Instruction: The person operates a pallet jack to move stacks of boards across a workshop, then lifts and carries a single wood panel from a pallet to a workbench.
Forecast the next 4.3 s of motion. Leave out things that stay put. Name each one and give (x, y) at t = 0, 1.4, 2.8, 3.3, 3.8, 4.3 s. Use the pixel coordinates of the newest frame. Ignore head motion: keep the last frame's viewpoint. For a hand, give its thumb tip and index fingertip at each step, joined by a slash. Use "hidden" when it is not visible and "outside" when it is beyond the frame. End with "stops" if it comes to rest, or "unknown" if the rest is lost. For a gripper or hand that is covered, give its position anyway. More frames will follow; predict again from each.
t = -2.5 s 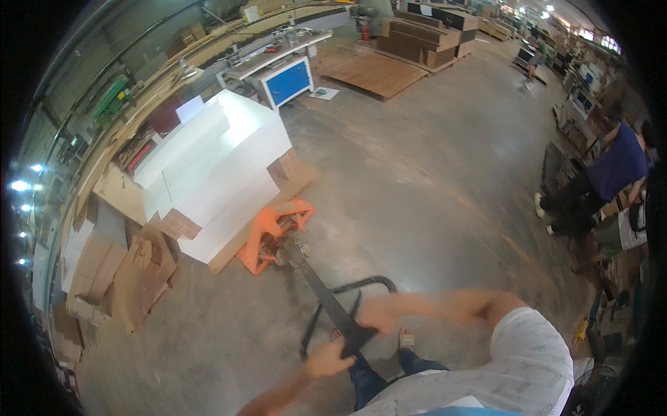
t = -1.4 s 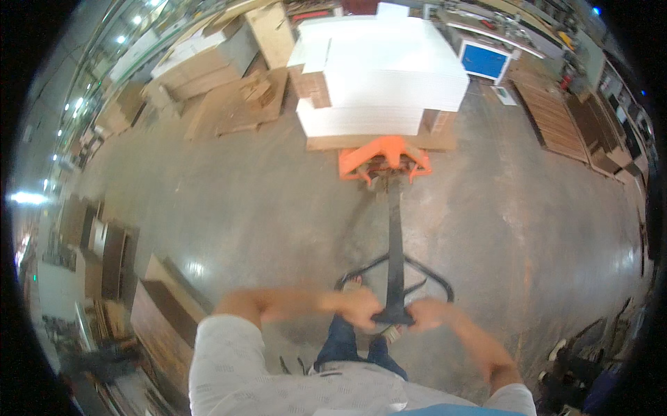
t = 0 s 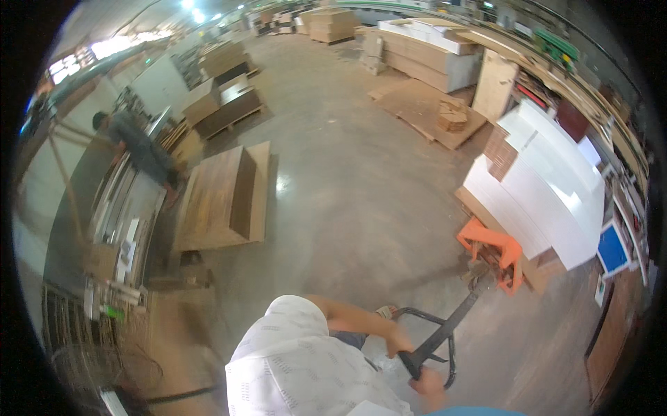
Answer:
orange pallet jack: (485, 268) (489, 276) (502, 284) (508, 294) (496, 278) (512, 287)
left hand: (389, 355)/(399, 353) (415, 345)/(425, 336) (378, 338)/(385, 327) (419, 318)/(419, 307) (361, 358)/(366, 345) (413, 335)/(416, 322)
right hand: (411, 382)/(419, 374) (432, 370)/(444, 365) (398, 365)/(405, 360) (437, 348)/(445, 346) (377, 379)/(380, 375) (434, 362)/(441, 356)

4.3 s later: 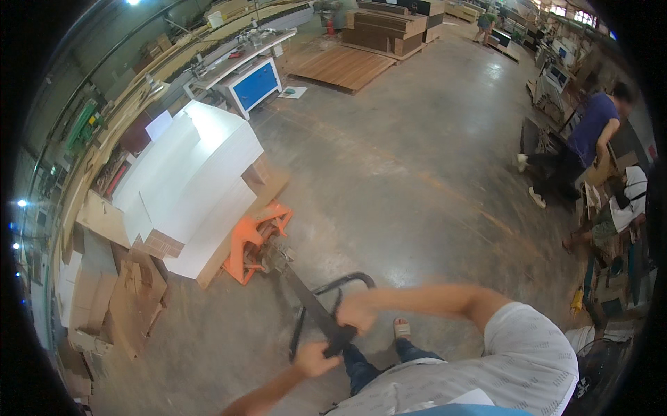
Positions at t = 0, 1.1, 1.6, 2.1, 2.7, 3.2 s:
orange pallet jack: (271, 253) (267, 255) (269, 254) (270, 252) (258, 242) (269, 239)
left hand: (340, 361)/(327, 356) (375, 367)/(364, 361) (332, 357)/(319, 337) (369, 370)/(363, 364) (255, 326)/(243, 323) (342, 132)/(321, 103)
right hand: (362, 331)/(355, 324) (389, 343)/(385, 340) (353, 325)/(347, 317) (391, 348)/(386, 337) (407, 301)/(401, 289) (433, 229)/(431, 227)

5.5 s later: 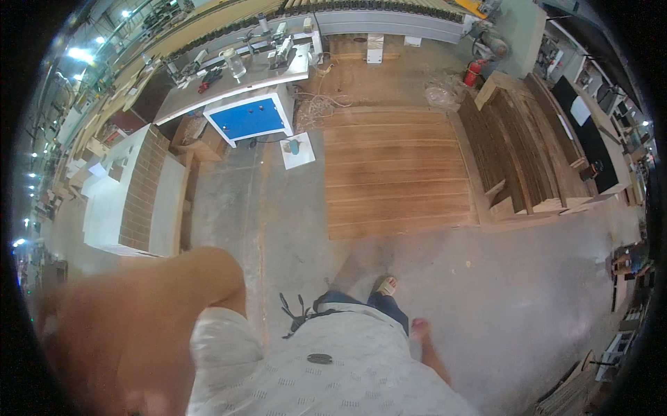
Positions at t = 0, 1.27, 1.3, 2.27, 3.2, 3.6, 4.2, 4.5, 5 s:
left hand: (120, 385)/(78, 362) (328, 232)/(328, 238) (328, 231)/(328, 238) (267, 192)/(267, 199) (256, 172)/(254, 177) (255, 203)/(257, 204) (210, 198)/(210, 200) (217, 212)/(218, 214) (200, 192)/(201, 196)
right hand: (413, 320)/(412, 324) (417, 234)/(416, 235) (414, 237)/(414, 238) (353, 169)/(352, 173) (342, 153)/(341, 155) (328, 135)/(326, 136) (293, 149)/(293, 151) (276, 142)/(277, 144) (264, 158)/(266, 163)

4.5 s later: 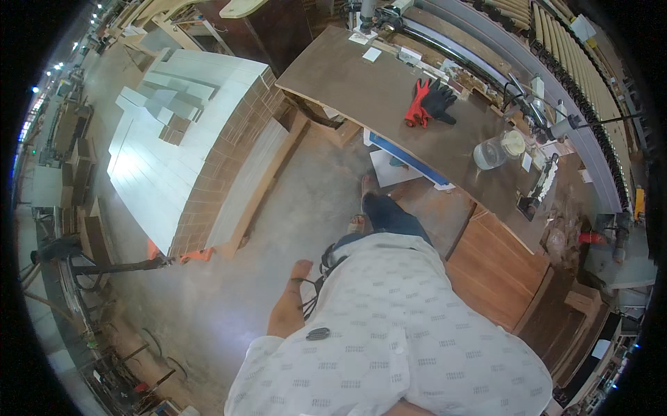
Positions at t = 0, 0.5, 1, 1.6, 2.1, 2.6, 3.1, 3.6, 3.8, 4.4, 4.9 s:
thin brown wood-grain panel: (497, 268) (497, 268) (497, 268) (497, 268) (497, 268) (482, 284) (479, 324) (472, 350) (481, 364) (473, 370) (467, 341)
left hand: (311, 266)/(310, 266) (298, 232)/(295, 232) (351, 202)/(349, 202) (441, 237)/(428, 232) (457, 235)/(443, 230) (469, 240)/(464, 241) (462, 285)/(460, 286) (472, 343)/(471, 342) (483, 388)/(482, 387) (466, 403)/(465, 401) (485, 383)/(488, 378)
right hand: (431, 258)/(430, 257) (405, 259)/(403, 259) (364, 321)/(361, 320) (407, 316)/(406, 314) (410, 293)/(402, 285) (425, 314)/(423, 308) (397, 378)/(395, 374) (383, 415)/(380, 413) outside outside outside

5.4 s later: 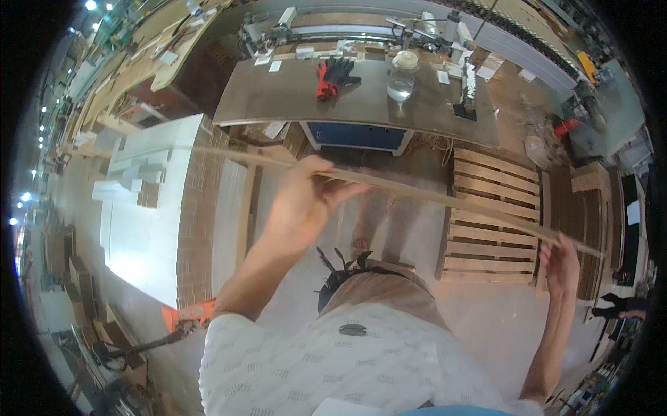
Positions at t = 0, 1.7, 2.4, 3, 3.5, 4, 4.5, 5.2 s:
thin brown wood-grain panel: (384, 187) (411, 134) (451, 168) (426, 131) (417, 124) (406, 116) (417, 135) (305, 146)
left hand: (326, 159)/(337, 160) (304, 96)/(313, 95) (465, 283)/(465, 269) (477, 169)/(478, 164) (463, 159)/(465, 156) (450, 156)/(456, 154) (458, 208)/(462, 197) (449, 280)/(448, 284)
right hand: (562, 233)/(555, 236) (415, 346)/(415, 347) (452, 369)/(450, 367) (432, 371)/(429, 368) (439, 359)/(438, 355) (418, 364)/(415, 361) (456, 363)/(453, 362) (495, 286)/(498, 280)

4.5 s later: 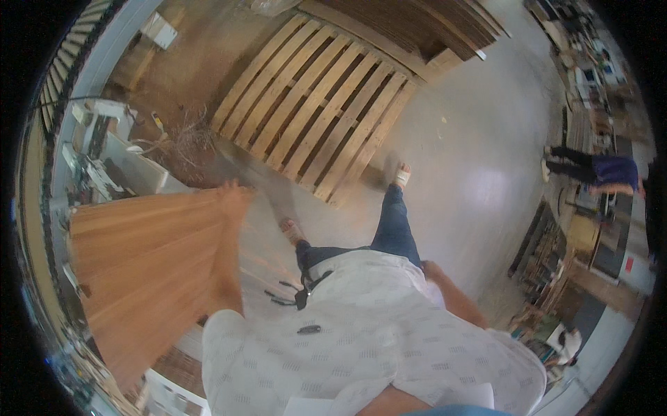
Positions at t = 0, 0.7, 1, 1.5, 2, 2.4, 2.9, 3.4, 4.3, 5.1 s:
thin brown wood-grain panel: (151, 265) (173, 269) stops
slatted wooden pallet: (315, 107) (315, 107) (323, 119) (335, 117) (373, 169) (330, 183) (294, 153) (298, 158) (234, 275) (178, 302)
left hand: (247, 195)/(238, 182) (343, 193)/(350, 190) (344, 193)/(345, 188) (360, 187)/(362, 184) (350, 269)/(348, 263) (276, 264)/(274, 245) (247, 162)/(256, 165) (270, 158)/(273, 174) (212, 322)/(212, 323) (199, 361)/(202, 356)
right hand: (417, 268)/(415, 266) (386, 137)/(383, 128) (383, 131)/(383, 122) (404, 104)/(407, 102) (426, 133)/(440, 129) (402, 124)/(399, 117) (417, 123)/(400, 114) (423, 129)/(404, 122) (275, 245)/(262, 235) (144, 308)/(135, 303)

